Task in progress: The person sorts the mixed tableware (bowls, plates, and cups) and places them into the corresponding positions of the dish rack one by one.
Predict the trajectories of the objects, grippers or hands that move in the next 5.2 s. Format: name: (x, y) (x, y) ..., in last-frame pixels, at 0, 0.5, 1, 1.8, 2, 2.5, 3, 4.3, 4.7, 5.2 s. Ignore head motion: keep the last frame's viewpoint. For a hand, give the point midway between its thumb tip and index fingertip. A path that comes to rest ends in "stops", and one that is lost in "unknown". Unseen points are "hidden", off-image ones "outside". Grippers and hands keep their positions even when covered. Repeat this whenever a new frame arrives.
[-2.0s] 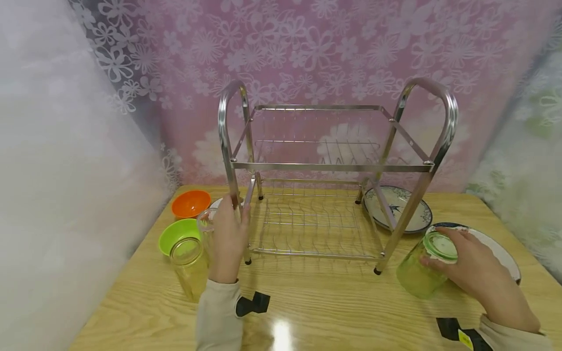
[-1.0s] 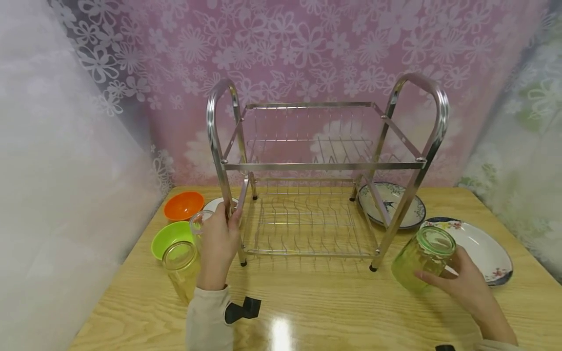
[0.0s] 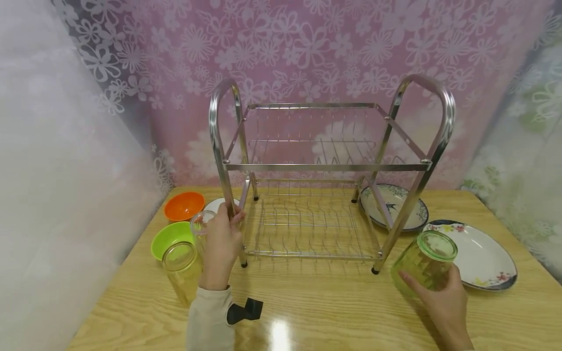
green glass mug: (423, 264) (409, 270) (391, 273) (382, 268) (380, 266) (377, 266) (368, 255) (346, 211) (343, 203) (341, 196)
right hand: (426, 263) (412, 267) (392, 274) (381, 272) (380, 270) (377, 271) (367, 258) (347, 210) (347, 203) (346, 192)

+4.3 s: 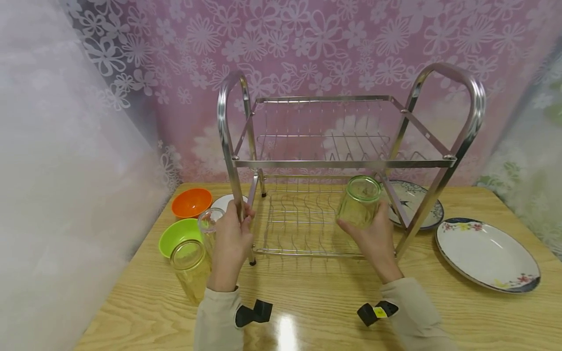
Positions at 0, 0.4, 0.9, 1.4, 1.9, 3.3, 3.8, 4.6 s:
green glass mug: (358, 210) (355, 201) (353, 193) (353, 191) (352, 192) (349, 182) stops
right hand: (359, 208) (359, 201) (358, 190) (360, 190) (362, 197) (363, 201) (363, 191) (354, 175)

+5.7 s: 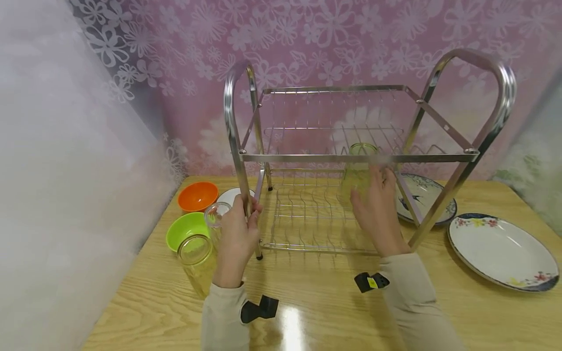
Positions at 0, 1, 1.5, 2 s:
right hand: (367, 175) (519, 255) (533, 286) (536, 283)

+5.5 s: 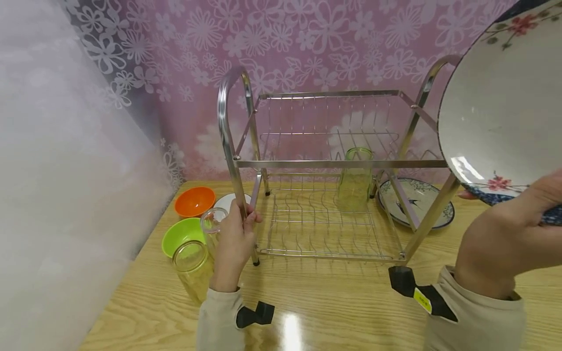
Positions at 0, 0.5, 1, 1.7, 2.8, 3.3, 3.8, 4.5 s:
white floral plate: hidden hidden (436, 75) (410, 99) stops

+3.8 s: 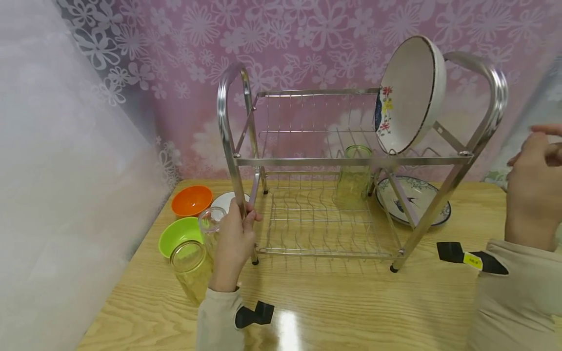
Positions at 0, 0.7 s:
right hand: (541, 132) (489, 184)

